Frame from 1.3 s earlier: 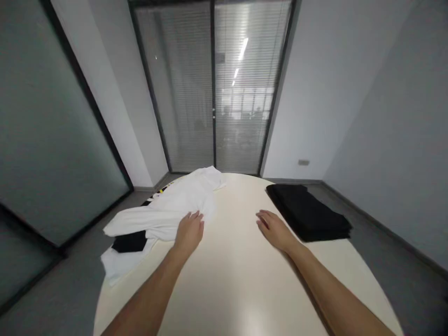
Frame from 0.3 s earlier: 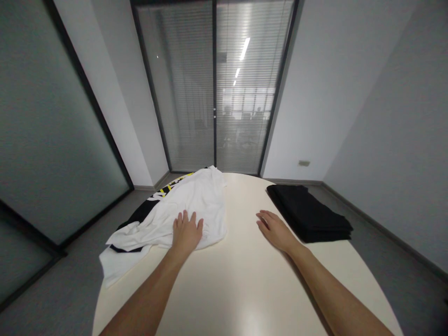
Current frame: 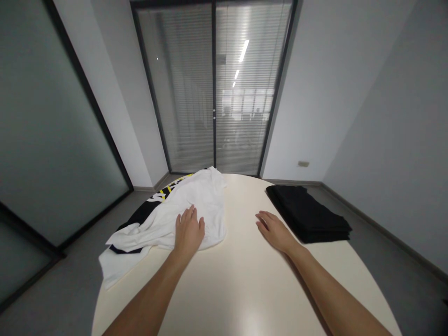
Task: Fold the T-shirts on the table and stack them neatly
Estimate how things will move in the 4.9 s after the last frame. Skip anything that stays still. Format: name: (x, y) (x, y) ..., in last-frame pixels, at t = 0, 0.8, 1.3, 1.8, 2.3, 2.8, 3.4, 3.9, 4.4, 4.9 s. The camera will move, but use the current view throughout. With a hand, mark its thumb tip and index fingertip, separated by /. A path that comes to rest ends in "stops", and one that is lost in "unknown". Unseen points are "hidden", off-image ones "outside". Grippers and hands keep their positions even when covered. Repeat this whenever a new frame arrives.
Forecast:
white T-shirt: (188, 211) (194, 216) (194, 217) (201, 219) (204, 220) (209, 221) (222, 219) (228, 221) (228, 220) (228, 217)
left hand: (199, 218)/(197, 209) (209, 223)/(209, 208) (218, 224)/(220, 224) (227, 241)/(226, 235) (235, 242)/(235, 244) (232, 239)/(233, 235) (225, 236)/(228, 234) (228, 241)/(228, 232) (232, 269)/(235, 233) (226, 244)/(234, 238)
right hand: (259, 222)/(255, 216) (259, 222)/(256, 216) (259, 222)/(256, 216) (258, 222)/(255, 216) (254, 223)/(246, 214) (255, 223)/(248, 222) (261, 227)/(252, 220) (271, 220)/(266, 211) (259, 223)/(259, 205) (260, 221)/(260, 210)

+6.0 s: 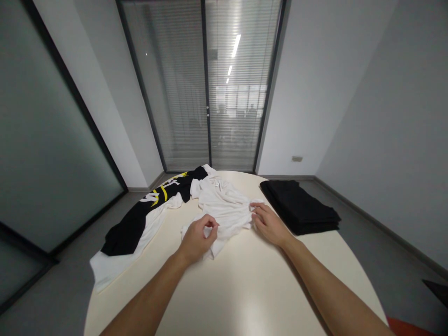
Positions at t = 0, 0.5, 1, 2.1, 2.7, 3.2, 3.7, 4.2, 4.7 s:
left hand: (215, 228)/(216, 228) (218, 234)/(220, 226) (215, 227)/(215, 220) (215, 226)/(213, 222) (217, 224)/(213, 230) (215, 220)/(215, 224) (212, 219)/(210, 222) (219, 224)/(217, 229) (229, 240)/(225, 232)
right hand: (254, 215)/(252, 220) (253, 214)/(250, 215) (253, 215)/(249, 215) (254, 214)/(251, 213) (254, 214)/(250, 213) (254, 213)/(251, 213) (254, 214)/(251, 214) (240, 227)/(235, 215) (235, 229)/(233, 228)

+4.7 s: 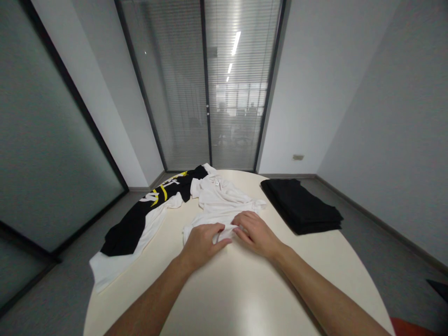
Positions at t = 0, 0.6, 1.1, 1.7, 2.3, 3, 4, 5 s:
left hand: (229, 240)/(226, 232) (213, 227)/(219, 221) (210, 219)/(209, 217) (222, 242)/(224, 234) (213, 224)/(215, 223) (213, 227)/(215, 219) (209, 221)/(211, 219) (219, 230)/(225, 229)
right hand: (235, 229)/(233, 228) (263, 200)/(263, 203) (267, 198)/(266, 201) (268, 198)/(266, 201) (271, 201)/(270, 201) (275, 195)/(274, 199) (279, 196)/(284, 194) (243, 227)/(238, 221)

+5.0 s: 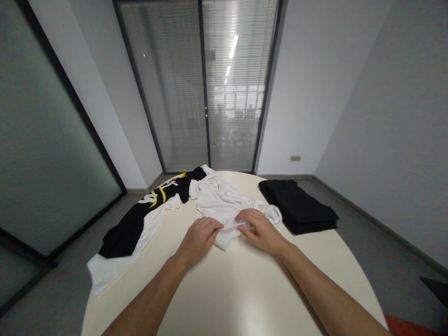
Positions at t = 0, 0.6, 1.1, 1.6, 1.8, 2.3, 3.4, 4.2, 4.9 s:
white T-shirt: (227, 209) (227, 209) (227, 208) (224, 211) (223, 215) (229, 232) (231, 243) (234, 262) (234, 264)
left hand: (217, 230)/(223, 229) (214, 229)/(218, 219) (205, 214)/(202, 210) (192, 207)/(193, 204) (179, 204)/(179, 200) (205, 230)/(207, 223) (205, 236)/(209, 225) (207, 233)/(208, 224) (204, 223)/(202, 227)
right hand: (241, 227)/(236, 221) (243, 225)/(237, 222) (252, 212)/(247, 209) (247, 217)/(247, 218) (242, 227)/(248, 234) (248, 230)/(243, 217) (250, 235)/(249, 231) (248, 236)/(245, 228) (252, 222)/(252, 225)

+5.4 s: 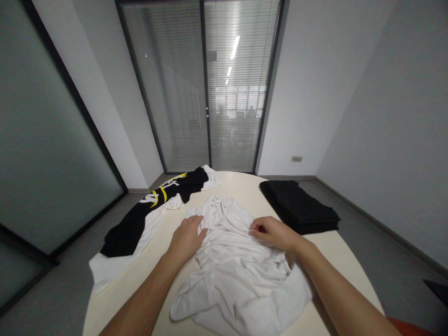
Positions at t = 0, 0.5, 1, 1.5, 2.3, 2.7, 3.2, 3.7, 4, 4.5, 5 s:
white T-shirt: (234, 265) (240, 259) (241, 259) (241, 261) (243, 259) (244, 257) (243, 258) (243, 259) (242, 261) (240, 266) (240, 267)
left hand: (204, 229)/(202, 218) (205, 229)/(203, 218) (205, 230)/(203, 223) (204, 226)/(202, 234) (202, 229)/(204, 229) (201, 229)/(205, 228) (173, 205)/(174, 204) (191, 213)/(188, 207) (199, 227)/(198, 218) (200, 227)/(198, 226) (200, 227)/(206, 228)
right hand: (250, 232)/(253, 236) (281, 199)/(277, 196) (290, 199)/(288, 193) (272, 210)/(270, 203) (302, 197)/(294, 193) (298, 202)/(308, 189) (304, 204)/(300, 192) (293, 201)/(293, 199) (266, 212)/(264, 205) (255, 225)/(252, 225) (256, 221)/(250, 219)

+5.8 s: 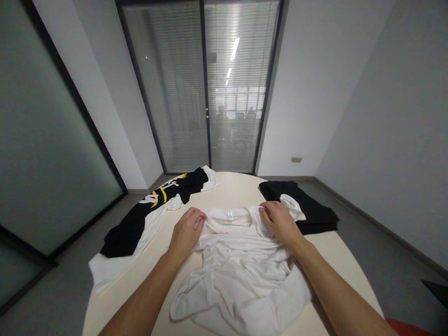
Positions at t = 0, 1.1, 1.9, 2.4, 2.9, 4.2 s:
white T-shirt: (240, 265) (240, 265) (239, 264) (239, 263) (239, 263) (236, 250)
left hand: (201, 219)/(206, 220) (197, 216)/(204, 212) (196, 216)/(203, 211) (193, 217)/(201, 206) (190, 214)/(187, 216) (205, 199)/(205, 180)
right hand: (261, 209)/(260, 210) (261, 209)/(260, 209) (257, 215)/(253, 214) (266, 205)/(263, 202) (269, 203)/(266, 203) (257, 198)/(255, 184)

